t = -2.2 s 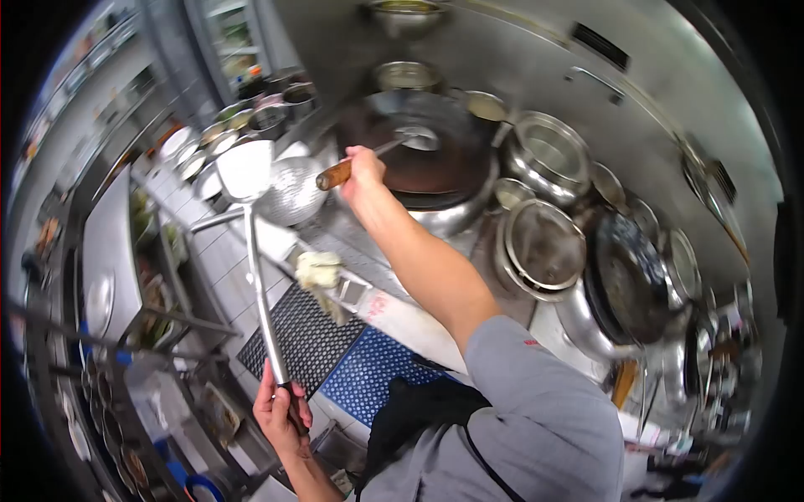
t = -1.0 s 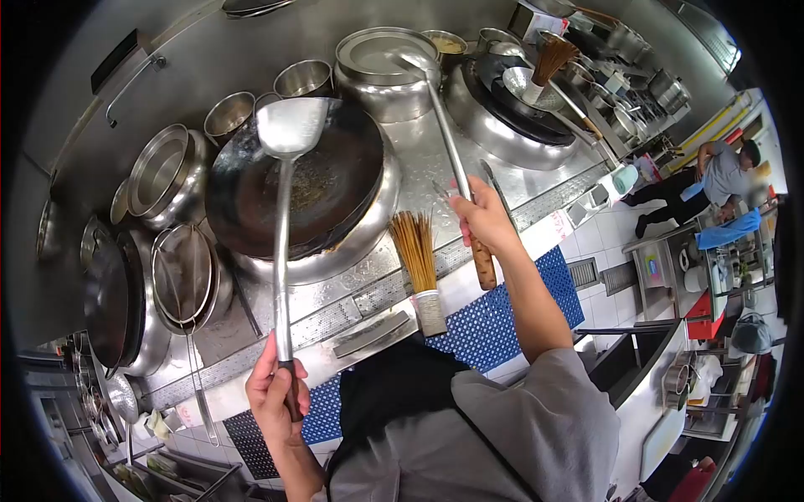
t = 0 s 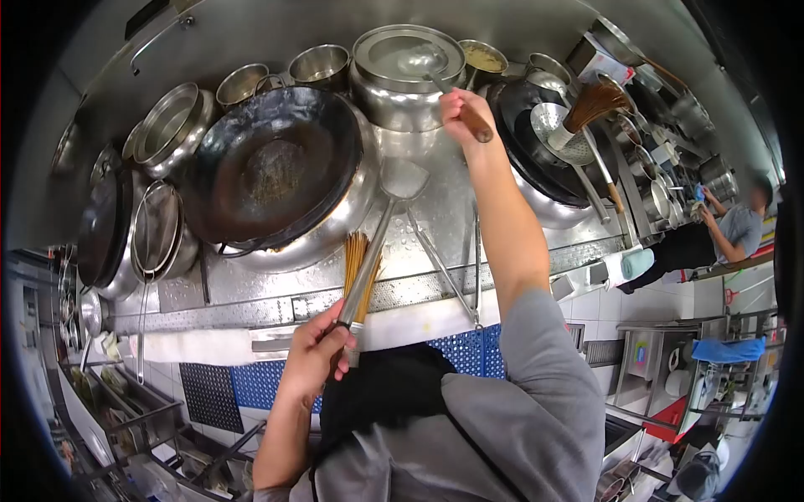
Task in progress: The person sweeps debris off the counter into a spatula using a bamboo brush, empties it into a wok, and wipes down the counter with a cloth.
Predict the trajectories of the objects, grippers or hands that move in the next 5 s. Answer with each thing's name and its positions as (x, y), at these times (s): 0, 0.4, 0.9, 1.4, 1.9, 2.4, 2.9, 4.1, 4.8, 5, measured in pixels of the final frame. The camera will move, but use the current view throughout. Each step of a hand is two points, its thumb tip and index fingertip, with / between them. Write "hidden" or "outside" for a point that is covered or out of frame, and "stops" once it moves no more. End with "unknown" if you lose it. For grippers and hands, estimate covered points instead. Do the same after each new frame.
long steel spatula: (376, 245) (377, 243) (341, 247) (323, 272) (358, 236) (365, 214) (339, 256) (191, 257) (58, 287) (62, 275)
steel ladle with wooden handle: (443, 88) (472, 152) (464, 241) (478, 164) (437, 86) (474, 152) (472, 251) (430, 261) (346, 277) (343, 284)
left hand: (343, 331)/(343, 303) (350, 280)/(354, 263) (314, 331)/(317, 286) (277, 391)/(284, 354) (322, 334)/(332, 294) (328, 282)/(345, 247) (305, 328)/(307, 291) (195, 382)/(173, 355) (66, 317)/(62, 308) (64, 299)/(61, 290)
right hand: (452, 88)/(453, 92) (497, 161)/(469, 158) (474, 290)/(469, 262) (479, 213)/(484, 181) (435, 95)/(432, 97) (500, 158)/(479, 162) (501, 281)/(487, 278) (429, 293)/(431, 282) (352, 287)/(350, 294) (345, 296)/(344, 303)

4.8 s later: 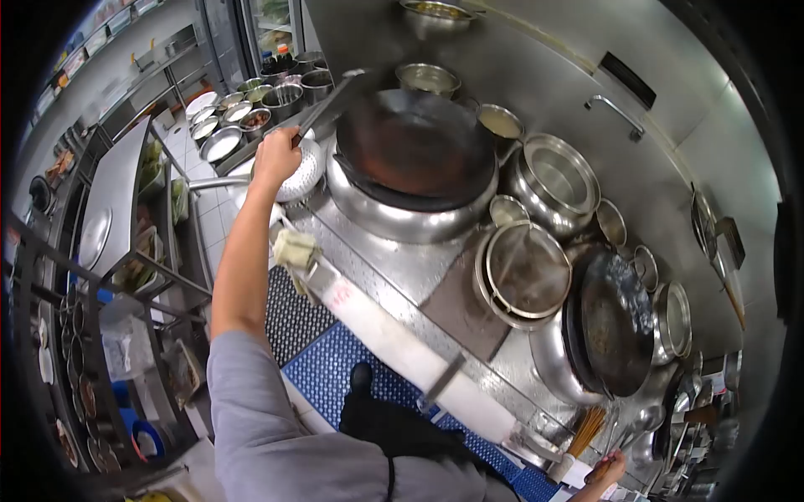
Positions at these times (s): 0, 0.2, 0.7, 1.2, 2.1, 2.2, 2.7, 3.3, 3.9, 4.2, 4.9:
long steel spatula: (323, 107) (326, 101) (337, 97) (321, 117) hidden hidden hidden hidden hidden hidden hidden
steel ladle with wooden handle: (622, 444) (618, 446) (609, 453) (621, 444) (623, 469) (623, 473) (672, 434) (683, 353) (689, 411) (660, 452) (636, 480)
left hand: (291, 147)/(296, 131) (296, 122)/(303, 109) (307, 106)/(303, 94) (259, 119)/(259, 119) (497, 374)/(502, 346) (550, 389)/(550, 360) (598, 462)/(605, 452) (572, 475)/(590, 451) (589, 479)/(601, 452) (590, 483)/(595, 457) (600, 468)/(596, 456)
right hand: (620, 451)/(616, 452) (613, 451)/(609, 455) (598, 461)/(593, 464) (614, 457)/(607, 458) (602, 487)/(612, 477) (604, 491)/(612, 482) (661, 446)/(666, 437) (682, 357)/(681, 359) (691, 419)/(686, 411) (662, 462)/(657, 457) outside/(629, 491)

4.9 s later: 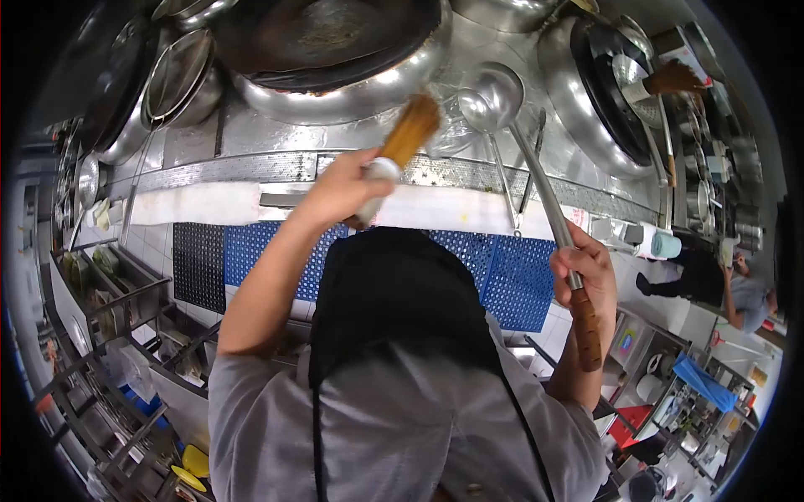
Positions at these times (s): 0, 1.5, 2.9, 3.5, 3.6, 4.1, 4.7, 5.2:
steel ladle with wooden handle: (544, 188) (525, 134) (112, 148) (107, 171) (111, 183) (133, 172) (146, 154) (145, 154)
bamboo wok brush: (394, 156) (300, 218) (96, 277) (126, 170) (139, 164) (138, 169) (135, 172) (135, 175)
left hand: (393, 184)/(390, 165) (260, 245)/(292, 238) (88, 307)/(92, 286) (111, 206)/(109, 185) (122, 200)/(121, 179) (120, 212)/(122, 189) (116, 213)/(121, 195) (98, 218)/(98, 200)
right hand: (565, 248)/(552, 218) (522, 189)/(534, 156) (91, 171)/(97, 169) (89, 215)/(102, 185) (97, 223)/(106, 195) (120, 205)/(127, 190) (132, 187)/(140, 172) (104, 199)/(98, 187)

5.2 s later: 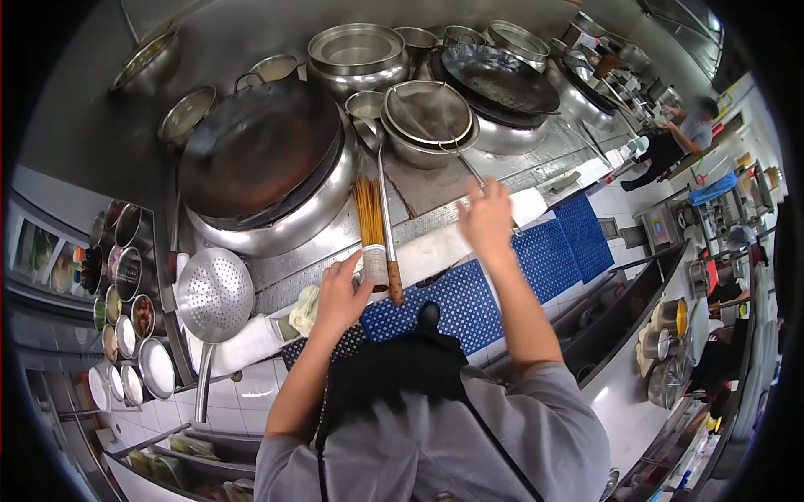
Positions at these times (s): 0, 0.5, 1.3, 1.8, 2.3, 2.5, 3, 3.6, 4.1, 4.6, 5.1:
long-handled mesh strainer: (430, 114) (426, 59) (427, 11) (422, 108) stops
left hand: (368, 281)/(359, 254) (357, 349)/(355, 338) (347, 339)/(336, 338) (344, 351)/(335, 343) (319, 310)/(319, 294) (268, 219)/(263, 210) (271, 213)/(265, 196) (361, 373)/(357, 362) (442, 351)/(431, 339) (483, 319)/(482, 313) (546, 271)/(544, 269)
right hand: (464, 201)/(475, 176) (483, 137)/(476, 135) (464, 76)/(455, 68) (497, 202)/(474, 206) (375, 355)/(374, 350) (411, 362)/(409, 361) (453, 394)/(460, 392) (402, 385)/(401, 383) (473, 356)/(470, 363) (524, 347)/(517, 346) (570, 307)/(565, 309)

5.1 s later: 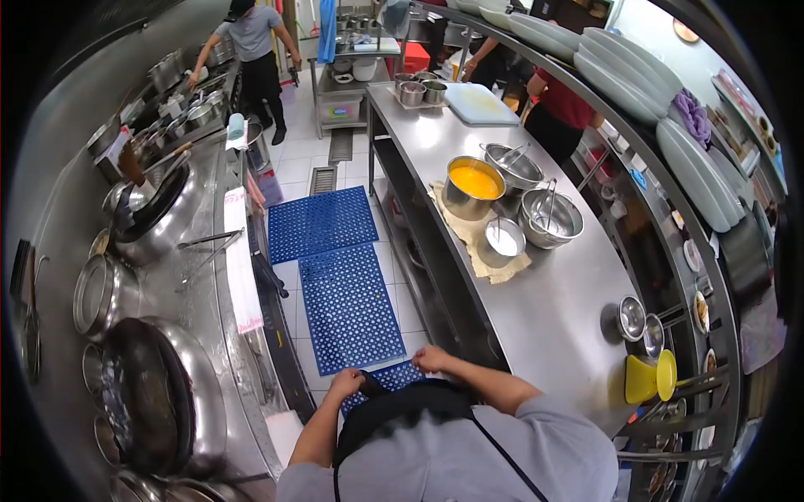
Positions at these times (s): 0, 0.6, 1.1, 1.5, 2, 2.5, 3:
left hand: (362, 377)/(358, 372) (350, 355)/(349, 362) (310, 234)/(318, 246) (325, 131)/(323, 133) (311, 108)/(311, 97) (285, 97)/(296, 102) (302, 63)/(302, 67)
right hand: (412, 362)/(413, 366) (373, 335)/(376, 336) (317, 219)/(318, 226) (323, 135)/(318, 141) (319, 94)/(299, 111) (283, 91)/(286, 91) (313, 68)/(310, 74)

